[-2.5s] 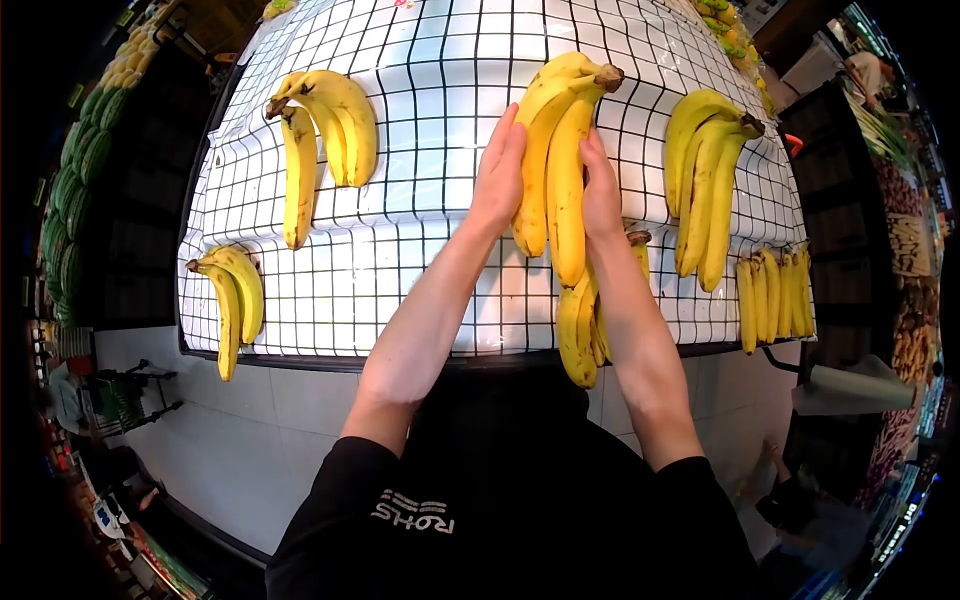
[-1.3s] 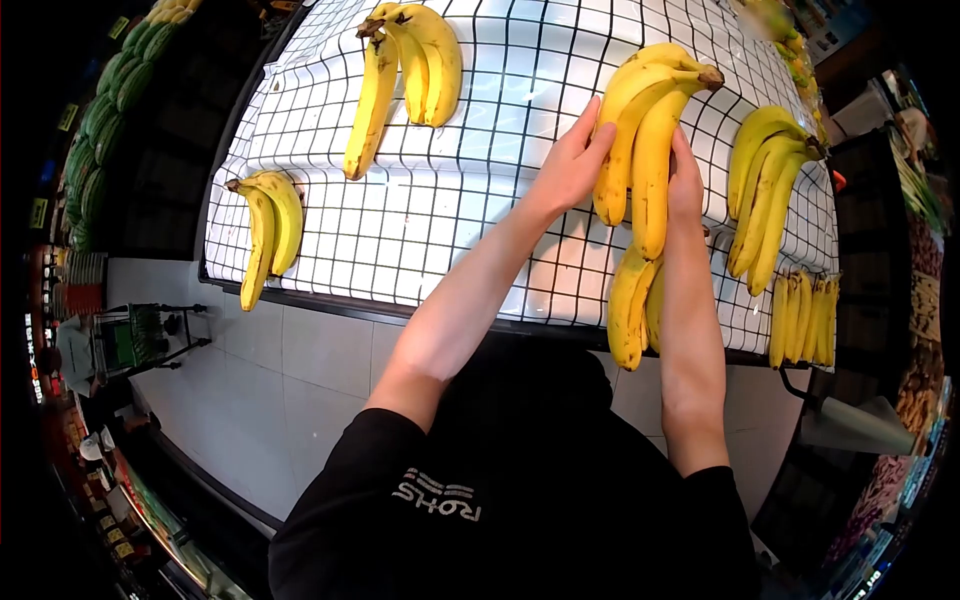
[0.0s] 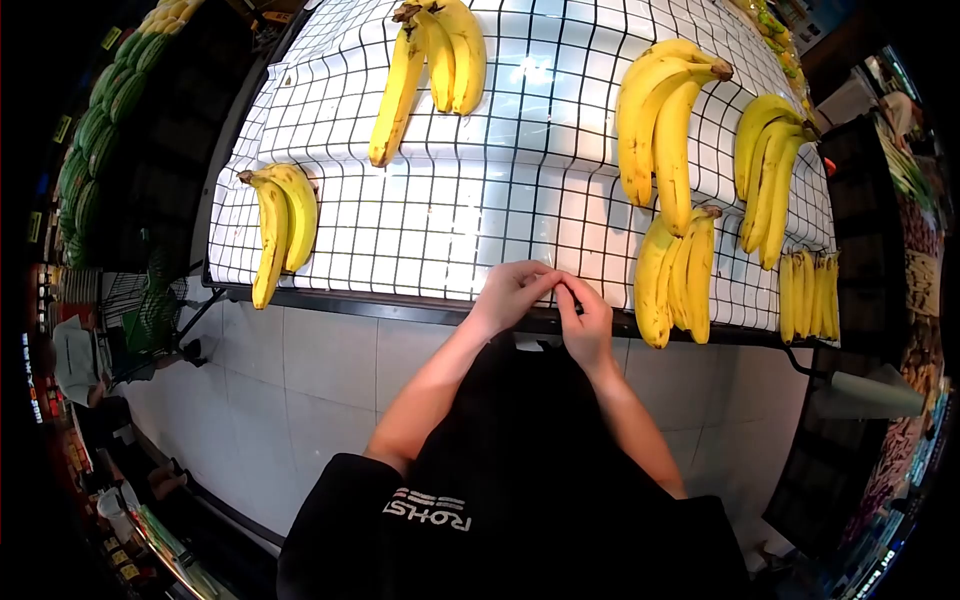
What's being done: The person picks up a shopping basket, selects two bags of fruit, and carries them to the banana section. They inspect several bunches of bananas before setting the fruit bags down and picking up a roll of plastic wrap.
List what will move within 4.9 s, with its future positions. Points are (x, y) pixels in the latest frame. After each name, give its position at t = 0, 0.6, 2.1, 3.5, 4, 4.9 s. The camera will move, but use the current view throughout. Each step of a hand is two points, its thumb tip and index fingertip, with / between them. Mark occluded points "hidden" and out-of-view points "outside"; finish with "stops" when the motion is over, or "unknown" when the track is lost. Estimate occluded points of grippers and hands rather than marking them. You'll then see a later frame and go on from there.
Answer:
greenish-yellow banana bunch: (430, 63) (430, 63) (435, 66) (484, 85) (497, 76) (508, 84)
left hand: (555, 276)/(557, 278) (487, 228)/(524, 247) (420, 73)/(423, 63) (430, 70)/(466, 59) (454, 57)/(478, 45) (476, 78)/(475, 59)
right hand: (562, 288)/(561, 271) (553, 297)/(554, 279) (449, 70)/(474, 60) (464, 87)/(490, 75) (485, 79)/(518, 67) (492, 91)/(507, 68)

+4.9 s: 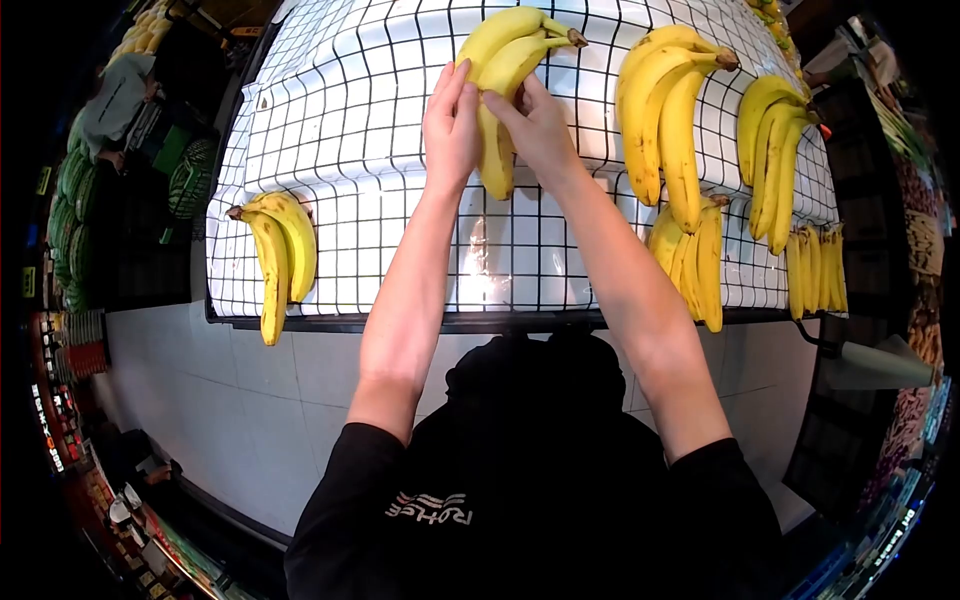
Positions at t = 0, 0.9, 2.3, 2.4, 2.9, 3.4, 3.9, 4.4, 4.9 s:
left hand: (467, 85)/(463, 63) (416, 181)/(422, 159) (592, 365)/(585, 356) (607, 353)/(595, 340) (675, 344)/(666, 292) (671, 341)/(666, 293) (669, 340)/(666, 295) (676, 354)/(674, 324) (730, 421)/(721, 404)
right hand: (486, 98)/(498, 69) (521, 220)/(528, 182) (672, 357)/(669, 353) (690, 347)/(683, 342) (710, 330)/(730, 303) (709, 329)/(730, 302) (713, 330)/(731, 304) (684, 392)/(684, 383) (727, 420)/(722, 416)

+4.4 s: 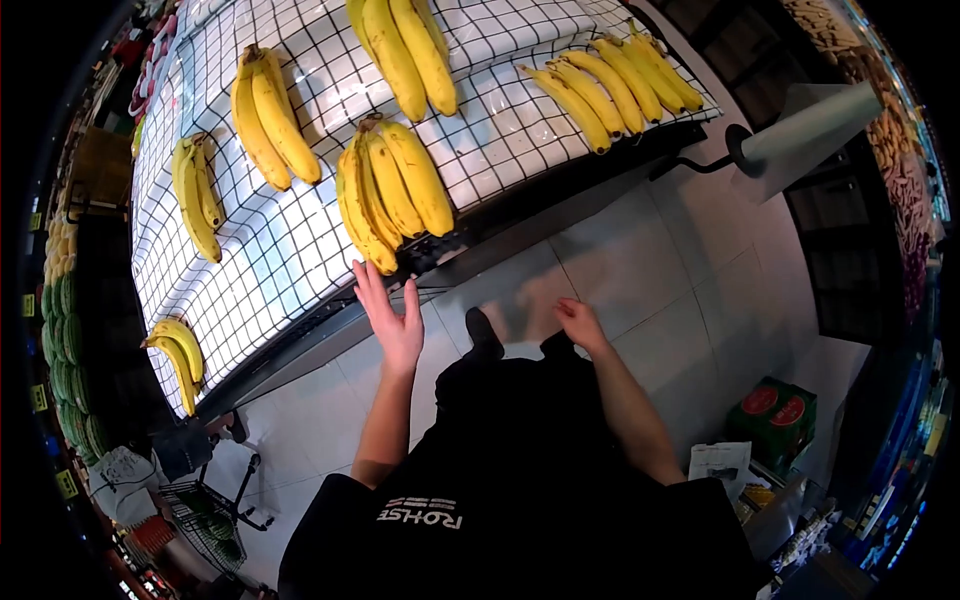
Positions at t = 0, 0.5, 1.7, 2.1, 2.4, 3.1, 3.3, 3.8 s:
left hand: (412, 283)/(369, 259) (619, 314)/(604, 300) (700, 207)/(689, 202) (731, 200)/(715, 198) (722, 240)/(708, 244) (744, 214)/(735, 217) (746, 244)/(739, 247) (740, 166)/(734, 170)
right hand: (553, 308)/(556, 298) (650, 311)/(645, 309) (778, 193)/(764, 167) (765, 152)/(757, 152) (754, 144)/(747, 144) (743, 155)/(735, 155) (757, 150)/(753, 153) (740, 109)/(736, 112)

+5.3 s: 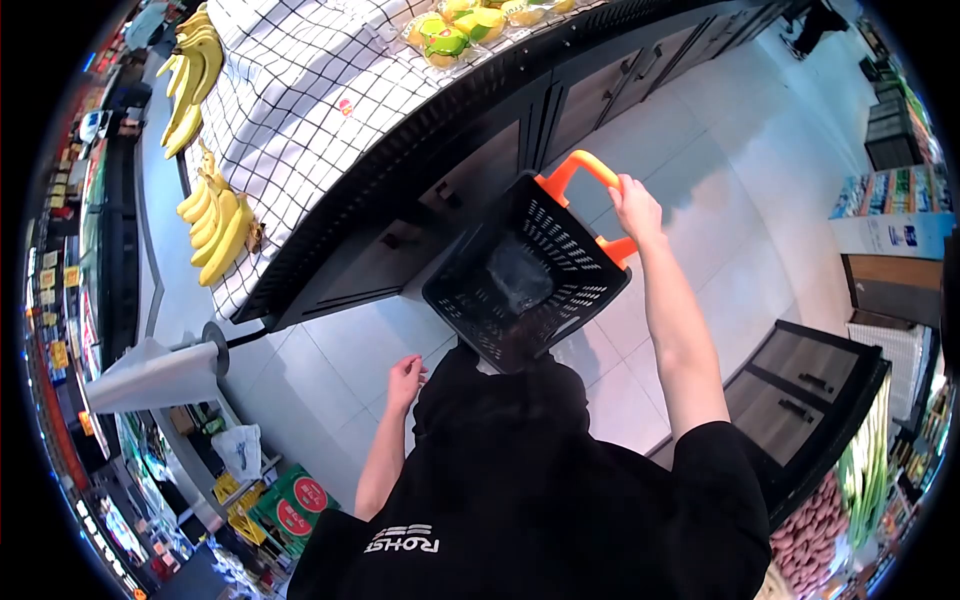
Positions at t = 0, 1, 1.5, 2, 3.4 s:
black shopping basket with orange handle: (525, 273) (614, 236) (628, 210) (648, 198) (688, 127)
left hand: (419, 358)/(422, 355) (568, 320)/(561, 310) (656, 335)/(663, 291) (643, 248)/(644, 245) (701, 125)/(698, 124)
right hand: (610, 190)/(621, 181) (729, 294)/(726, 300) (680, 295)/(673, 299) (689, 262)/(696, 262) (735, 148)/(739, 151)

